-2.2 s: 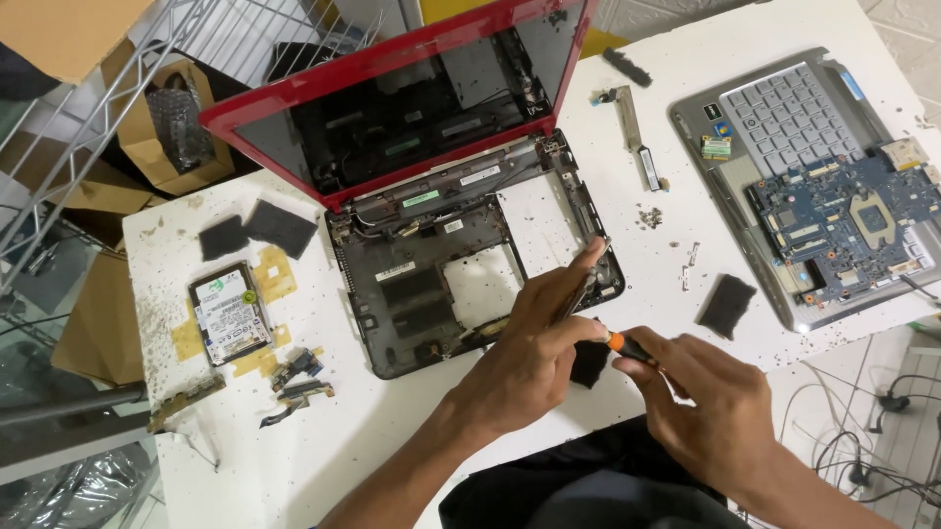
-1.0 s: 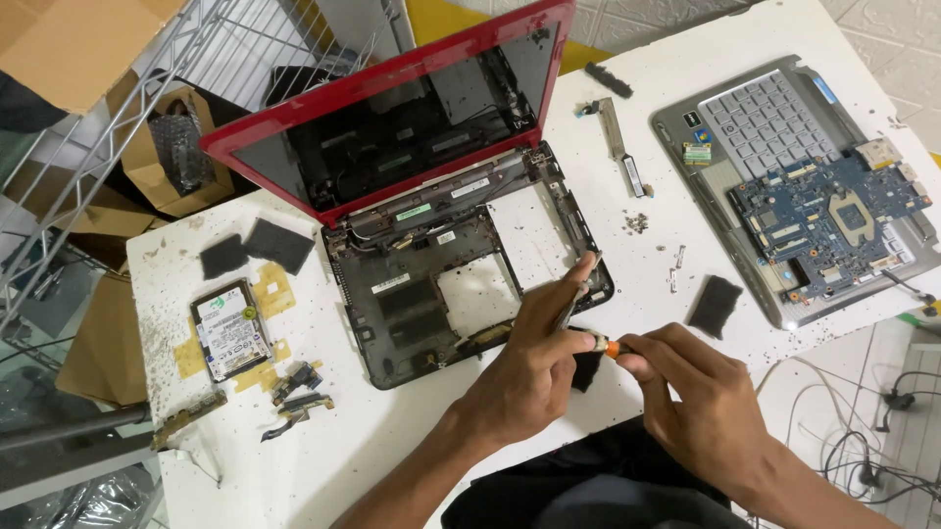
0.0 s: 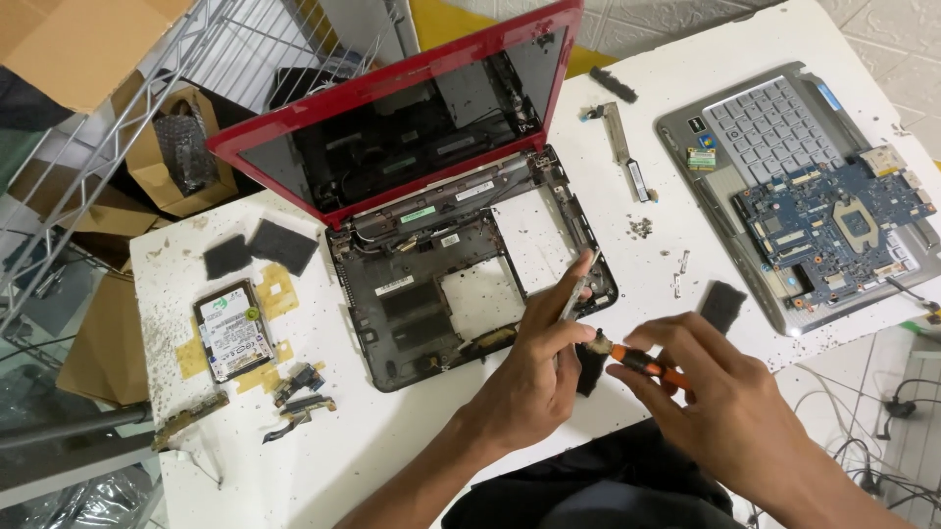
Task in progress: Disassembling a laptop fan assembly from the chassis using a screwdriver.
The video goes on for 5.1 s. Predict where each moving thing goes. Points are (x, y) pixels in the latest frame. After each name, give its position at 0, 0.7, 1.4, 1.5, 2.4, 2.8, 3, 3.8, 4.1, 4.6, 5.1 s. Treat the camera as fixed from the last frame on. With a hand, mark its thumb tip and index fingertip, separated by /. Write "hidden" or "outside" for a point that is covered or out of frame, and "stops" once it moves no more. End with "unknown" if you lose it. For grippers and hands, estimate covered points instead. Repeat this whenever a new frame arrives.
orange and black screwdriver: (653, 369) (611, 357) (630, 363) (622, 358) (640, 367) (656, 366) (653, 366) (604, 364) (625, 363) (632, 367) (635, 358)
left hand: (568, 332)/(591, 340) (567, 333)/(592, 351) (569, 340)/(593, 361) (564, 336)/(587, 354) (565, 337)/(590, 346) (571, 346)/(601, 357) (565, 341)/(599, 353) (562, 340)/(581, 350) (562, 345)/(589, 360) (558, 342)/(588, 357) (568, 345)/(581, 336)
right hand: (616, 377)/(628, 339) (609, 369)/(609, 352) (605, 374)/(607, 380) (610, 365)/(616, 379) (635, 369)/(629, 340) (626, 385)/(624, 347) (619, 370)/(631, 342) (598, 372)/(604, 349) (606, 377)/(605, 358) (603, 368)/(603, 352) (627, 354)/(622, 350)

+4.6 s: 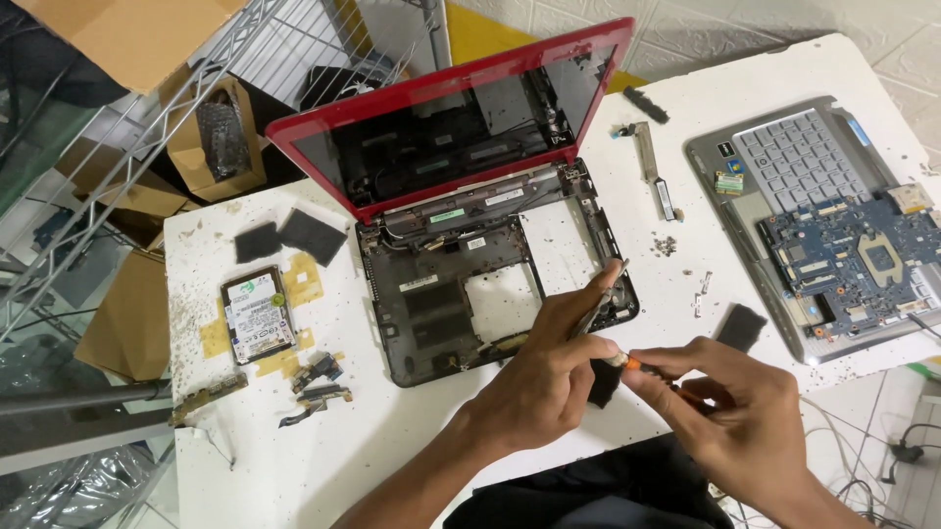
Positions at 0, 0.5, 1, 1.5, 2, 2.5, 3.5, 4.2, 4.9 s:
laptop fan and heatsink assembly: (587, 320) (596, 317) (598, 331) (600, 331) (594, 332) (603, 317) (582, 289) stops
orange and black screwdriver: (662, 378) (663, 369) (715, 370) (721, 368) (705, 371) (682, 356) (710, 341) (676, 367) (705, 360)
left hand: (588, 348)/(618, 364) (601, 349)/(616, 342) (594, 335)/(589, 302) (595, 339)/(588, 304) (591, 337)/(588, 298) (614, 350)/(601, 304) (589, 317)/(554, 247) stops
right hand: (633, 376)/(632, 361) (656, 365)/(649, 361) (713, 347)/(697, 348) (723, 340)/(710, 348) (706, 346)/(691, 347) (624, 340)/(640, 354) (727, 340)/(687, 330) (654, 373)/(662, 348) (686, 359)/(709, 364)

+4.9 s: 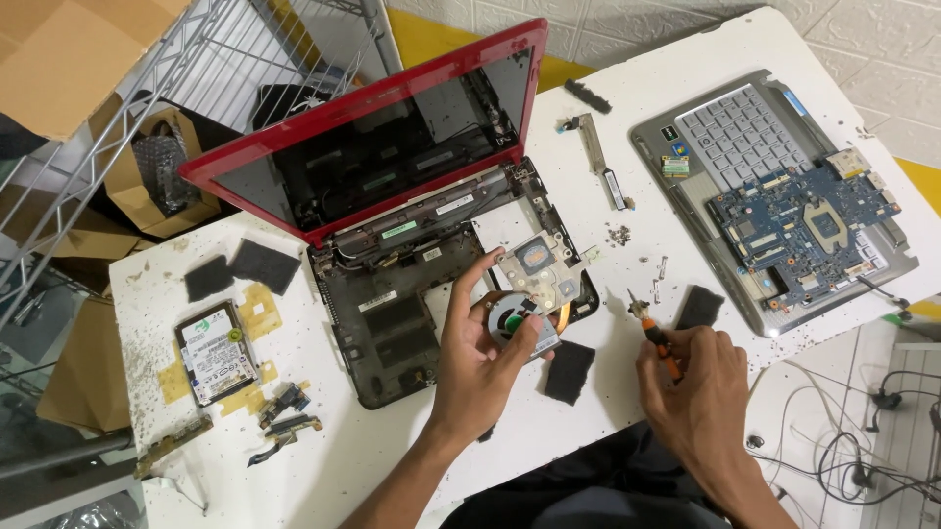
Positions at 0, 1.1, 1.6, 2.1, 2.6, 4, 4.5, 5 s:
laptop fan and heatsink assembly: (531, 295) (527, 292) (537, 307) (542, 322) (550, 323) (553, 323) (546, 324) (544, 328)
orange and black screwdriver: (663, 350) (628, 329) (628, 329) hidden hidden hidden hidden hidden
black foam pad: (568, 372) (562, 377) (598, 334) (551, 322) (560, 336) (549, 355) (532, 368) (534, 376)
left hand: (539, 326)/(500, 255) (535, 321)/(497, 253) (547, 333)/(511, 266) (554, 344)/(527, 290) (563, 351)/(528, 311) (551, 352)/(516, 326) (538, 347)/(502, 328) (545, 349)/(510, 337)
right hand: (646, 350)/(669, 352) (553, 394)/(557, 355) (591, 329)/(594, 312) (551, 313)/(548, 308) (563, 330)/(559, 320) (561, 343)/(563, 339) (557, 346)/(552, 345) (555, 352)/(553, 353)

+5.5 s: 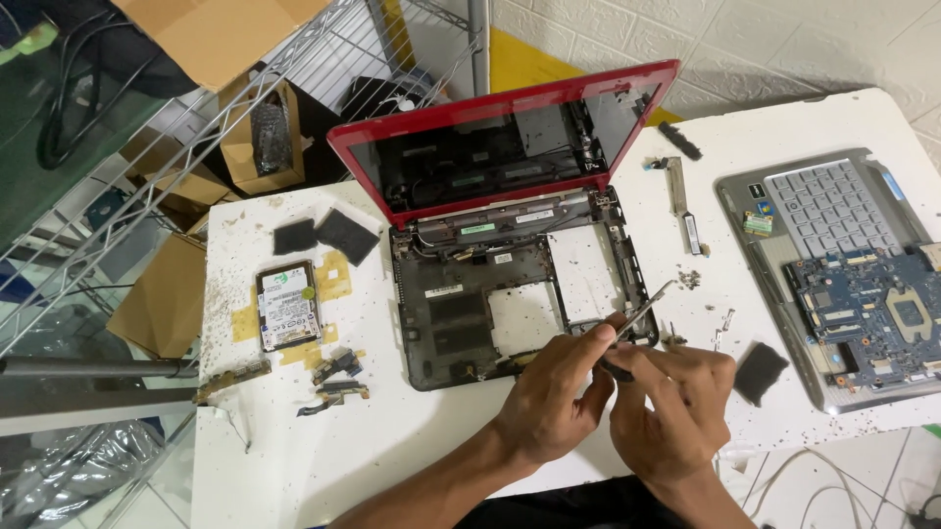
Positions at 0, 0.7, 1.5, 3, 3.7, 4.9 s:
laptop fan and heatsink assembly: (619, 332) (629, 332) (637, 340) (595, 353) (597, 345) (617, 325)
black foam pad: (619, 369) (635, 361) (642, 371) (623, 364) (621, 360) (640, 336)
left hand: (611, 357)/(598, 337) (613, 359)/(606, 338) (616, 364)/(610, 343) (606, 378)/(586, 342) (597, 381)/(574, 326) (618, 359)/(587, 291)
right hand: (651, 349)/(621, 353) (644, 349)/(634, 348) (651, 365)/(635, 361) (628, 363)/(617, 353) (624, 350)/(625, 351) (659, 351)/(640, 341)

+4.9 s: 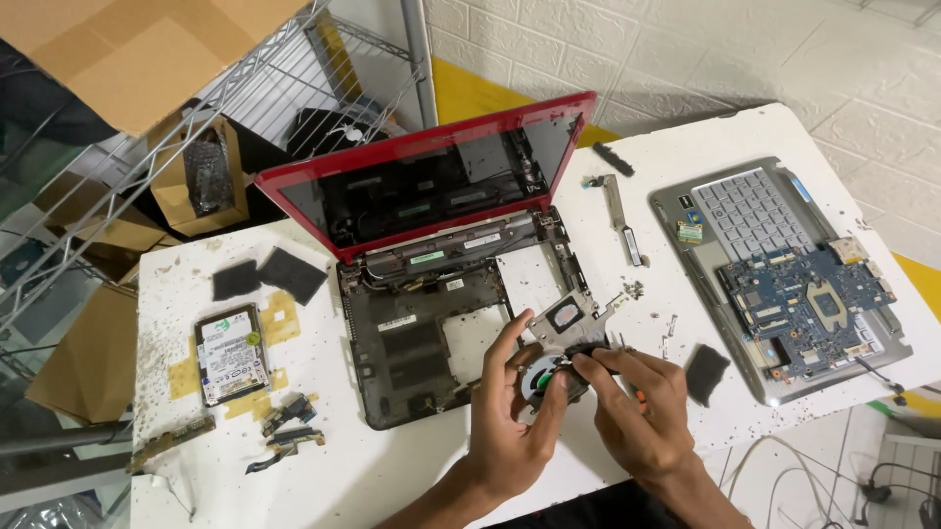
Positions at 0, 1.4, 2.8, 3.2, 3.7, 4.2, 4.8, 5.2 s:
laptop fan and heatsink assembly: (559, 348) (579, 356) (574, 351) (578, 352) (568, 344) (574, 348) (587, 365) (593, 370)
black foam pad: (584, 356) (619, 307) (636, 313) (600, 351) (627, 338) (644, 317) (699, 352) (711, 364)
left hand: (563, 383)/(529, 317) (579, 380)/(551, 313) (577, 378)/(545, 308) (580, 381)/(550, 313) (570, 372)/(537, 309) (577, 379)/(546, 312) (594, 390)/(554, 315) (599, 398)/(555, 323)
right hand: (603, 369)/(584, 361) (650, 310)/(620, 303) (652, 314)/(634, 307) (621, 353)/(607, 349) (644, 339)/(634, 335) (665, 328)/(650, 320) (663, 328)/(651, 350) (675, 351)/(660, 357)

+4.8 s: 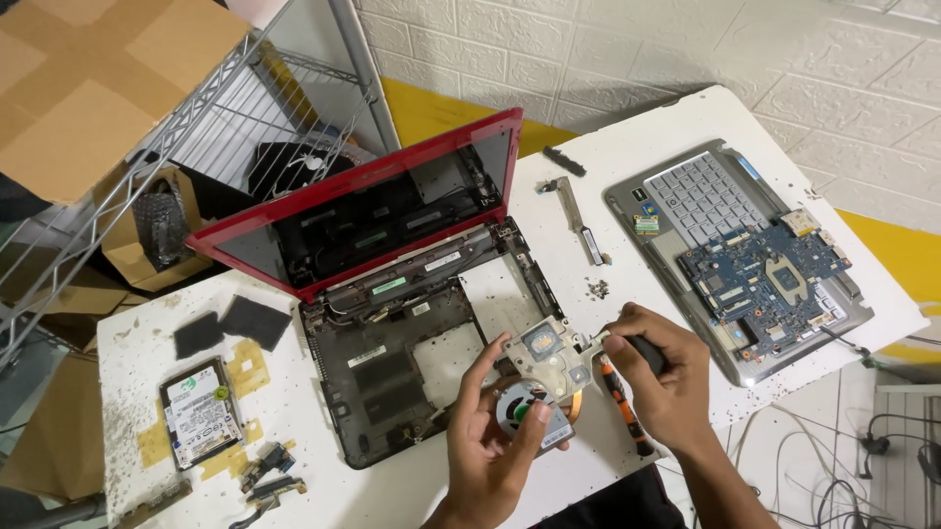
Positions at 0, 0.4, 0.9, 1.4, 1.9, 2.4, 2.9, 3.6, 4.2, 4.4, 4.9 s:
black foam pad: (645, 354) (659, 365) (661, 371) (656, 374) (667, 380) (669, 373) (671, 367) (659, 360) (670, 357) (675, 347) (682, 342)
right hand: (608, 335)/(601, 357) (623, 356)/(612, 362) (623, 351)/(613, 370) (620, 349)/(612, 364) (622, 348)/(626, 349) (622, 346)/(624, 345) (624, 344)/(621, 343) (612, 345)/(606, 354) (618, 342)/(604, 350) (625, 337)/(606, 344) (631, 346)/(617, 350)

